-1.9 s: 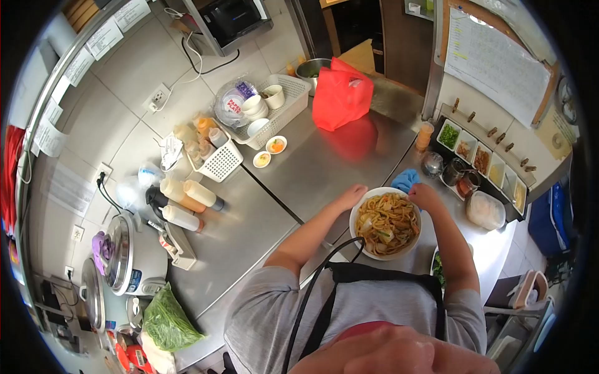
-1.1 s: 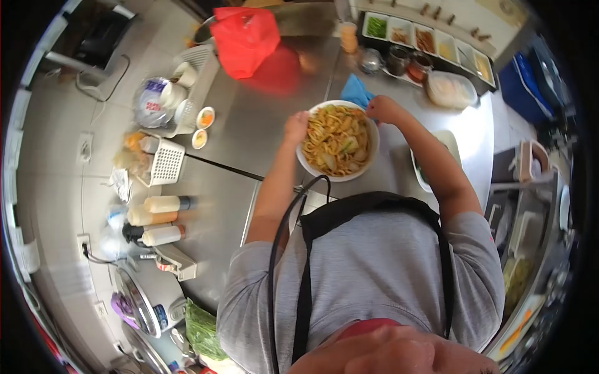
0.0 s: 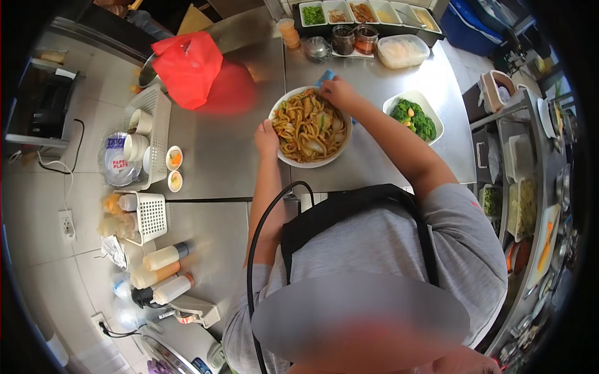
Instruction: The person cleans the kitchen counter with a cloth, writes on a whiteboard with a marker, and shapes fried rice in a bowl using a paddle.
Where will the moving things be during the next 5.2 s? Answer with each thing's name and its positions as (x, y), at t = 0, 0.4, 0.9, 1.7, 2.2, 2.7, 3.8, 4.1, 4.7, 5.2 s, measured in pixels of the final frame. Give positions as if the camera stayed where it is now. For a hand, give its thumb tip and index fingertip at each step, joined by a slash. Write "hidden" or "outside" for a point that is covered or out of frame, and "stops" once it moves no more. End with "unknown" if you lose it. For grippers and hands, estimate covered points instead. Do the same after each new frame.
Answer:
round white bowl of noodles: (310, 127) (313, 120) (315, 117) (317, 97) (324, 99) stops
blue cloth: (328, 79) (360, 126) (360, 117) (400, 176) (446, 121) (427, 102) (423, 106) (414, 90) (424, 98) (421, 102)
square white bowl of broccoli: (413, 119) (413, 119) (413, 119) (413, 119) (413, 119) (418, 127) (420, 133) (421, 134) (427, 136) (420, 140)
left hand: (266, 120)/(271, 124) (269, 111)/(275, 115) (269, 109)/(273, 113) (276, 98)/(282, 100) (358, 138)/(359, 140) (383, 128)/(381, 128) (384, 138)/(379, 141) (388, 113)/(381, 118) (382, 134)/(379, 130) (380, 129)/(375, 124)
right hand: (324, 94)/(322, 91) (358, 106)/(356, 103) (354, 140)/(345, 138) (411, 192)/(407, 183) (440, 125)/(448, 110) (401, 86)/(399, 85) (405, 103)/(404, 102) (406, 109)/(406, 108) (410, 115)/(410, 111) (390, 118)/(388, 115)

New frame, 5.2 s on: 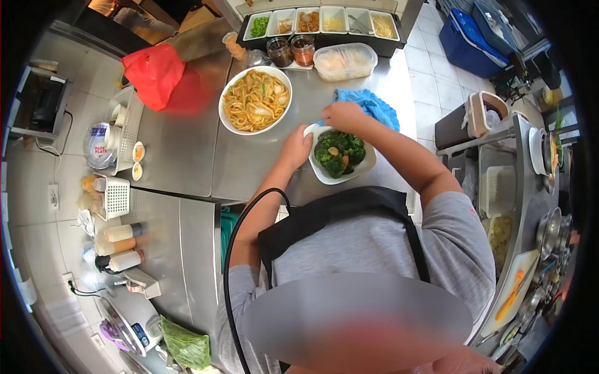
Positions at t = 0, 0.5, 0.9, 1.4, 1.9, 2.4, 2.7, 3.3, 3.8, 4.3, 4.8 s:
blue cloth: (371, 107) (372, 104) (368, 104) (369, 107) (361, 104) (361, 108) (368, 115) (323, 111) (372, 134) (348, 158) (328, 166)
square white bowl of broccoli: (340, 153) (339, 153) (336, 147) (336, 154) (337, 152) (337, 153) (336, 155) (343, 150) (318, 127) (315, 112) (315, 112)
left hand: (311, 135)/(310, 129) (315, 135)/(314, 139) (312, 151)/(313, 158) (306, 138)/(306, 144) (305, 143)/(309, 148) (322, 119)/(323, 122) (313, 129)/(315, 136) (308, 128)/(314, 131) (282, 131)/(292, 134) (316, 148)/(314, 154) (325, 165)/(314, 155)
right hand: (328, 123)/(329, 119) (335, 118)/(336, 115) (347, 119)/(348, 117) (347, 119)/(347, 115) (349, 125)/(345, 125) (362, 124)/(354, 126) (381, 115)/(375, 111) (338, 120)/(326, 131) (373, 117)/(362, 121) (346, 164)/(341, 152) (325, 167)/(321, 163)

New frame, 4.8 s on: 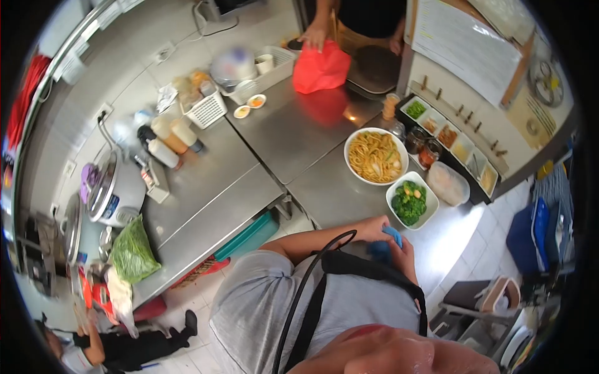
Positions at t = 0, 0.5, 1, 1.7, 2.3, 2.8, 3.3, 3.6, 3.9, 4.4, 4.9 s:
blue cloth: (386, 243) (443, 234) (441, 225) stops
metal spoon: hidden hidden hidden hidden hidden hidden hidden hidden hidden (445, 139) (404, 131)
left hand: (390, 240)/(386, 227) (367, 191)/(363, 194) (323, 154)/(317, 148) (327, 155)/(324, 149) stops
right hand: (391, 240)/(388, 236) (428, 240)/(443, 225) (462, 167)/(464, 160) (410, 110)/(411, 110) (419, 100)/(417, 103) (387, 128)/(385, 123) (411, 120)/(409, 118) (435, 124)/(436, 125) (438, 121)/(438, 121) (447, 133)/(444, 133) (423, 133)/(418, 133)

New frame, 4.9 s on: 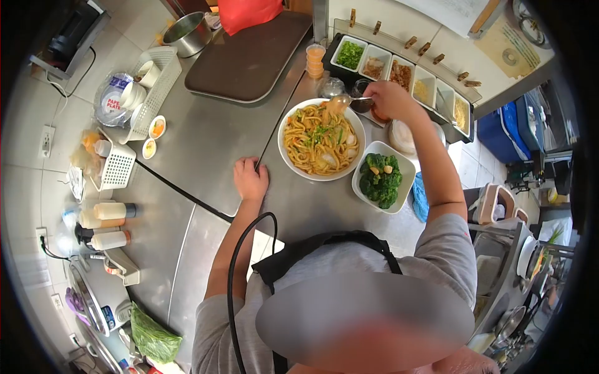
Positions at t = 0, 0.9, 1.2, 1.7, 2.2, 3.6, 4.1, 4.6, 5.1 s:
whiteboard marker: hidden hidden hidden hidden hidden (66, 48) (409, 187) (475, 279) (509, 234)
black marker cap: hidden hidden hidden hidden hidden (44, 72) (368, 199) (470, 270) (503, 227)
left hand: (261, 166)/(256, 160) (262, 169)/(255, 162) (177, 114)/(167, 107) (71, 64)/(62, 62) (67, 64)/(66, 63) (44, 71)/(41, 63) (360, 208)/(365, 183) (471, 268)/(471, 265) (504, 230)/(502, 227)
right hand: (377, 96)/(368, 96) (488, 150)/(496, 147) (427, 211)/(432, 187) (437, 237)/(456, 218) (440, 227)/(455, 209) (440, 244)/(459, 241) (463, 282)/(476, 276) (471, 295)/(474, 283) (519, 234)/(515, 233)

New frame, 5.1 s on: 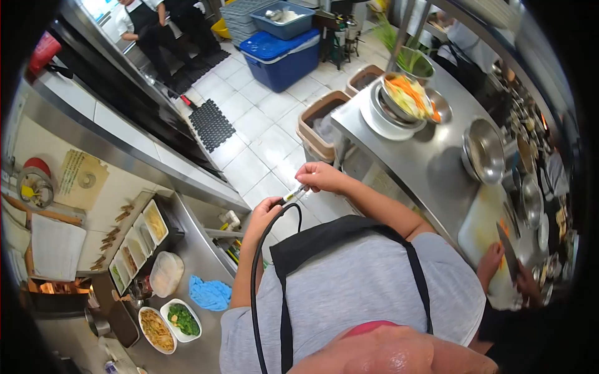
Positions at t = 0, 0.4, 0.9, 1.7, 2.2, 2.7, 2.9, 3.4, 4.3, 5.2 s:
whiteboard marker: (293, 194) (252, 115) (211, 32) (151, 54) (104, 117) (100, 118) (96, 135) (67, 231) (54, 328) hidden
black marker cap: (278, 204) (249, 136) (195, 82) (107, 114) (90, 162) (68, 204) (68, 216) (58, 231) (60, 259) (61, 261)
left hand: (281, 206)/(282, 200) (254, 135)/(255, 143) (197, 82)/(197, 87) (106, 110)/(107, 113) (86, 159)/(87, 169) (65, 204)/(65, 212) (65, 218)/(66, 222) (56, 237)/(59, 236) (57, 263)/(57, 261) (59, 264)/(58, 262)
right hand: (298, 177)/(299, 179) (239, 123)/(247, 129) (206, 29)/(207, 34) (146, 57)/(145, 63) (103, 120)/(98, 127) (95, 122)/(98, 123) (93, 140)/(96, 141) (68, 233)/(69, 237) (54, 328)/(56, 332) unknown

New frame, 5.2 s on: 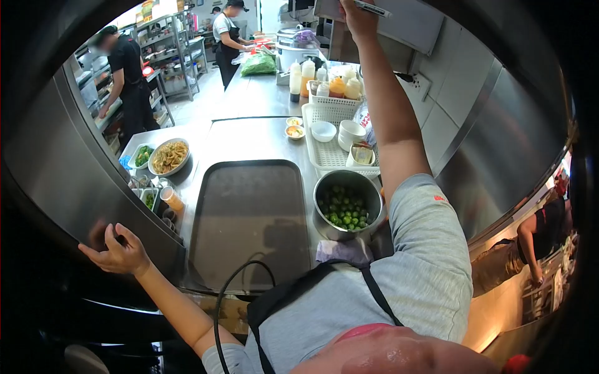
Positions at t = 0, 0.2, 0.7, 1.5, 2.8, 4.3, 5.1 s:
whiteboard marker: (366, 7) (364, 8) (368, 8) (378, 7) (405, 28) (233, 309) (208, 297)
black marker cap: (121, 240) (120, 241) (126, 243) (126, 242) (126, 243) (208, 317) (198, 305)
left hand: (113, 222)/(107, 224) (113, 223)/(107, 225) (118, 225)/(112, 228) (120, 226)/(114, 227) (118, 227)/(113, 228) (217, 318)/(206, 315) (206, 304)/(198, 295)
right hand: outside/(348, 1) (339, 1)/(346, 4) (348, 0)/(355, 2) (355, 2)/(361, 4) (390, 12)/(389, 16) (207, 327)/(211, 320) (206, 278)/(213, 290)

